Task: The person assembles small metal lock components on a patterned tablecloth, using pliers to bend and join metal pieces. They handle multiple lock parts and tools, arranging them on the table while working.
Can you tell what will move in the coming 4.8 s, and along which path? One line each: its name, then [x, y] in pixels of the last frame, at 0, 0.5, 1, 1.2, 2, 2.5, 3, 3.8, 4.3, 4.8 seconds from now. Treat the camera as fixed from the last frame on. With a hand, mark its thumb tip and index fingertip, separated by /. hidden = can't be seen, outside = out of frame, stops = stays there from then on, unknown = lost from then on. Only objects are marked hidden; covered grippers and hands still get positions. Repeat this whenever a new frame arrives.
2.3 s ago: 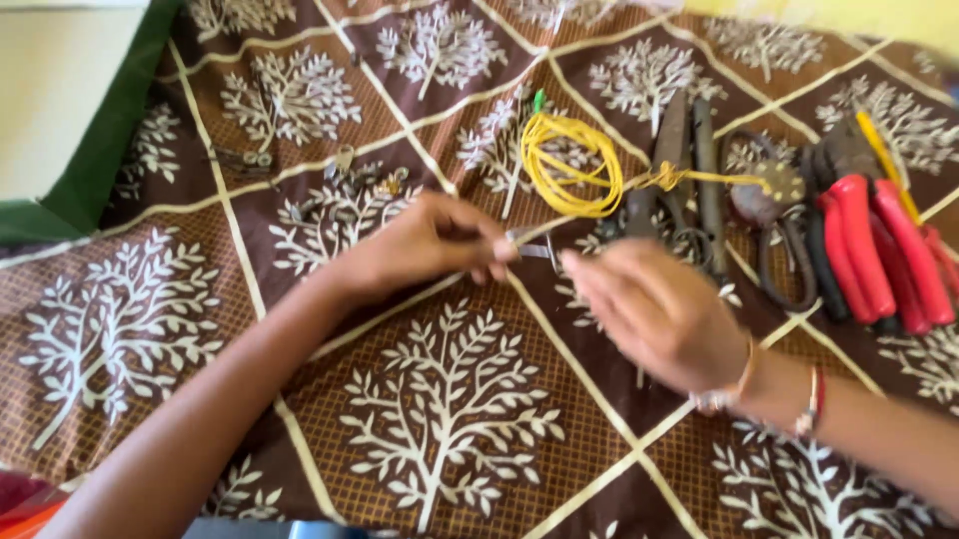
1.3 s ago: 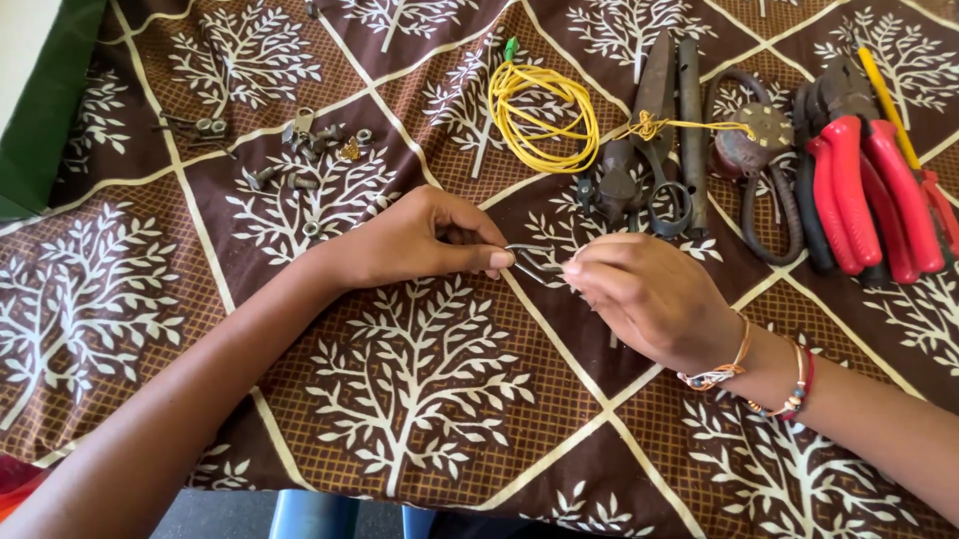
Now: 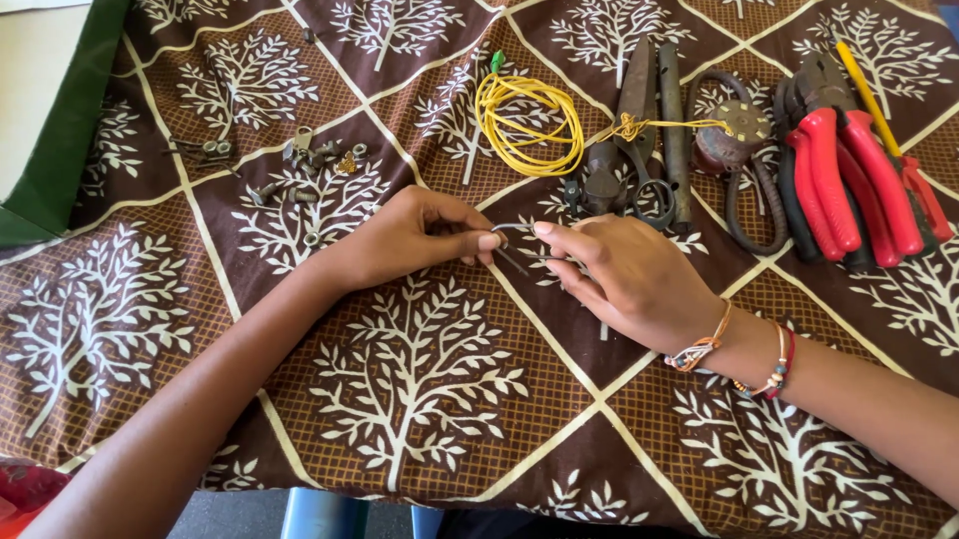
pair of thin metal nails: [509, 246] [506, 235] [500, 229] stops
bunch of thin dark bent nails: [536, 252] [529, 260] [548, 266] [571, 253] [561, 259] [555, 263] [544, 276] hidden hidden hidden
left hand: [489, 247]/[492, 250] [485, 237]/[486, 236] [481, 233]/[485, 228] stops
right hand: [554, 271]/[545, 224] [557, 267]/[541, 224] [576, 270]/[565, 225] [591, 284]/[584, 242] [583, 276]/[573, 241] [587, 271]/[567, 247] [580, 281]/[566, 254] [588, 287]/[565, 256] [581, 293]/[569, 273] [581, 301]/[568, 283]

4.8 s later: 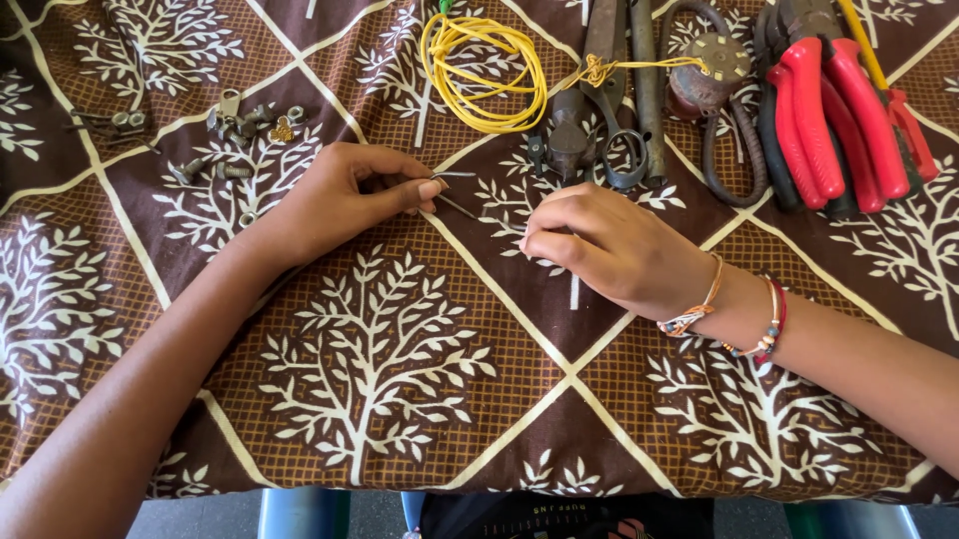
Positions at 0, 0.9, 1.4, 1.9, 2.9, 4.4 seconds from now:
bunch of thin dark bent nails: hidden [504, 258] [491, 236] [500, 254] [500, 249] [506, 235]
right hand: [547, 265]/[531, 246] [536, 258]/[497, 240] [532, 264]/[520, 237] [522, 263]/[523, 242] [524, 267]/[555, 254] [517, 263]/[549, 247]

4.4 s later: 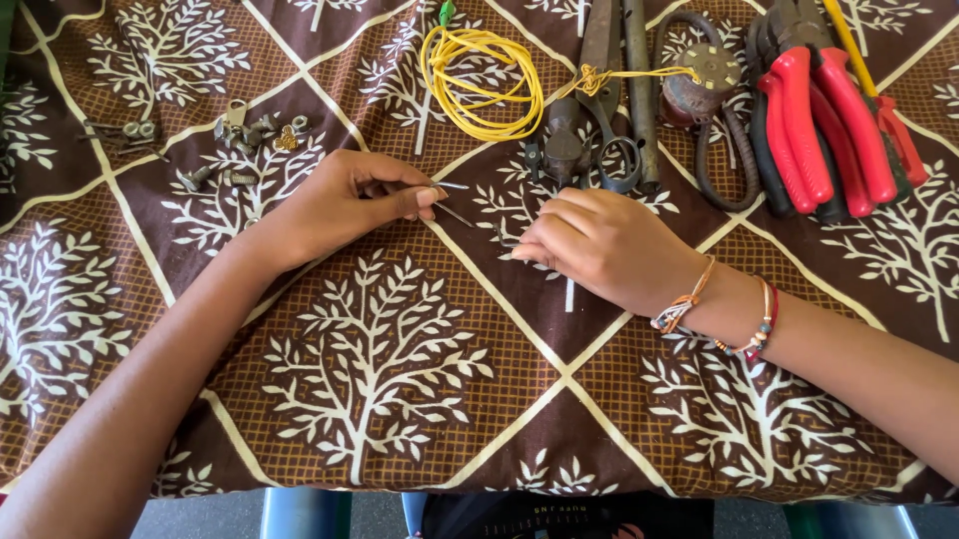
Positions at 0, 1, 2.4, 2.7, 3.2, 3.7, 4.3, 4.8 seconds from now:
bunch of thin dark bent nails: [506, 237] [525, 256] [528, 251] [539, 245] [534, 213] [530, 192] [520, 209] [518, 234]
right hand: [518, 264]/[549, 248] [535, 231]/[566, 253] [530, 245]/[541, 231] [532, 240]/[546, 234] [547, 204]/[545, 190] [552, 213]/[555, 195] [536, 245]/[541, 229] [528, 267]/[532, 247]

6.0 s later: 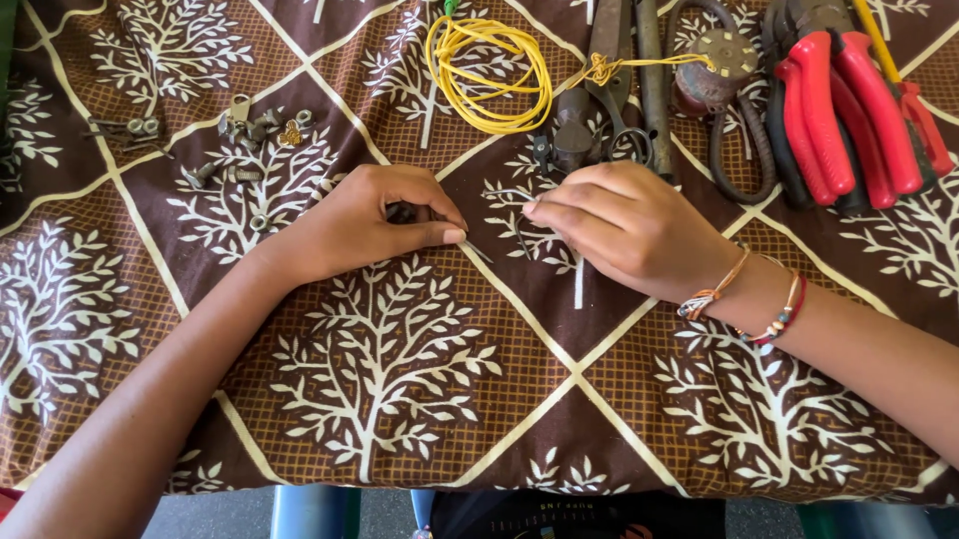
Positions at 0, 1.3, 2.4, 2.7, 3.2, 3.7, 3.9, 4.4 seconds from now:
pair of thin metal nails: [477, 250] hidden [480, 251] [481, 255] [479, 262] [495, 230] [518, 206] [555, 189]
right hand: [559, 229]/[536, 209] [568, 224]/[546, 207] [568, 228]/[546, 217] [549, 247]/[515, 235] [524, 318]/[485, 289] [536, 258]/[527, 245] [558, 214]/[553, 198] [572, 187]/[582, 141]

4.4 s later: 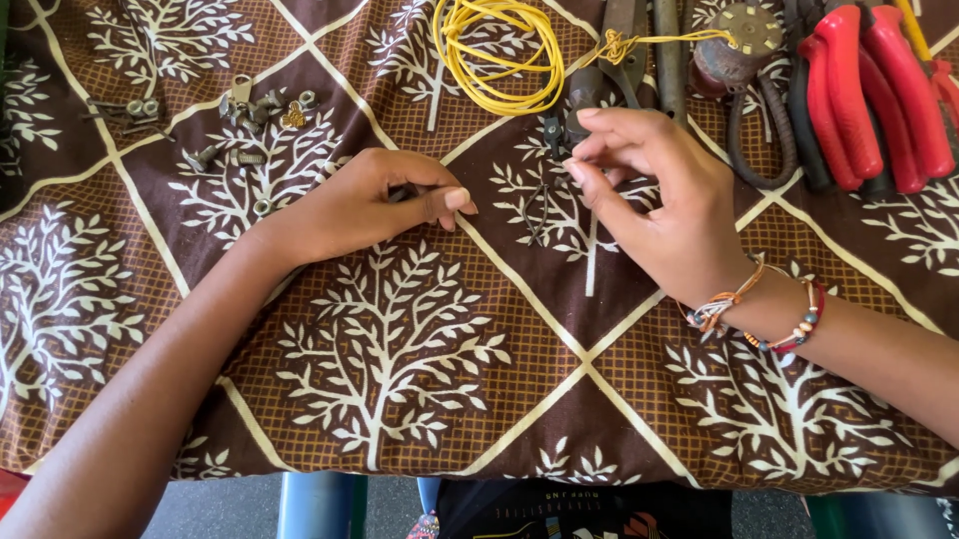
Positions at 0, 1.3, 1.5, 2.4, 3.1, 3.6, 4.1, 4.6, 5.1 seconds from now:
left hand: [461, 203]/[472, 205] [442, 164]/[462, 207] [441, 166]/[458, 209] [457, 178]/[461, 211] [459, 183]/[467, 209] [462, 192]/[468, 206] [461, 196]/[468, 204] [461, 216]/[468, 206] [463, 218]/[469, 206]
right hand: [579, 169]/[590, 120] [562, 207]/[566, 197] [563, 207]/[571, 200] [570, 218]/[549, 219] [563, 231]/[551, 229] [582, 207]/[561, 202] [575, 208]/[552, 198] [578, 211]/[563, 212] [575, 215]/[551, 198]

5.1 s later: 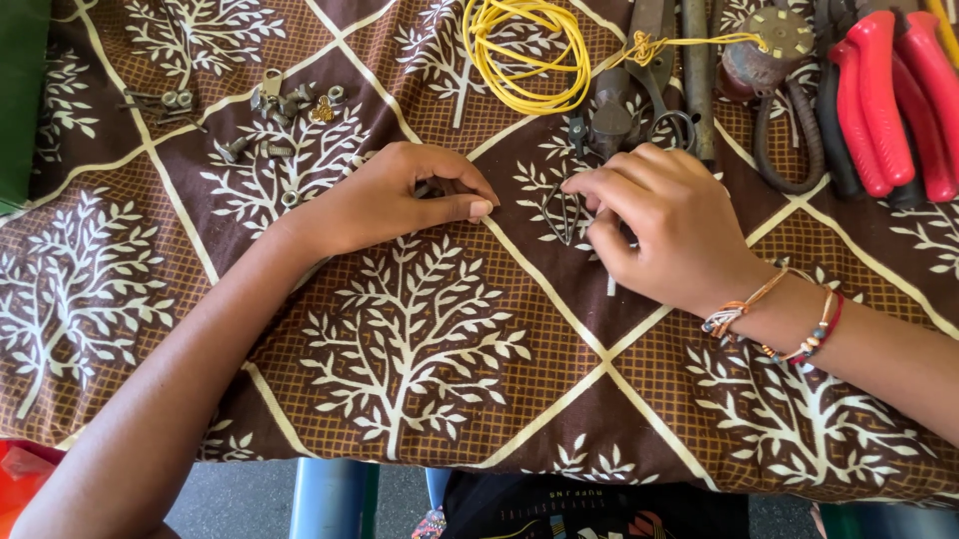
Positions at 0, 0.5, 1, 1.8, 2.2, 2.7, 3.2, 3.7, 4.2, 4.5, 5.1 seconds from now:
bunch of thin dark bent nails: [563, 213] [559, 218] [561, 210] [553, 196] [552, 193] [552, 184] [554, 196] [569, 187] [569, 187] [569, 187] hidden
left hand: [487, 212]/[491, 201] [485, 210]/[491, 200] [485, 205]/[490, 200] [484, 207]/[489, 199] [484, 208]/[489, 200] [486, 208]/[488, 199] [484, 208]/[489, 199] [481, 201]/[488, 198] [469, 178]/[472, 175] [460, 158]/[463, 155] [343, 165]/[350, 117]
right hand: [598, 212]/[575, 194] [563, 247]/[542, 196] [564, 242]/[545, 190] [561, 232]/[551, 170] [560, 231]/[554, 166] [552, 247]/[540, 197] [546, 245]/[544, 187] [632, 171]/[586, 132] [624, 182]/[598, 174] [621, 185]/[596, 171] [565, 208]/[545, 182]

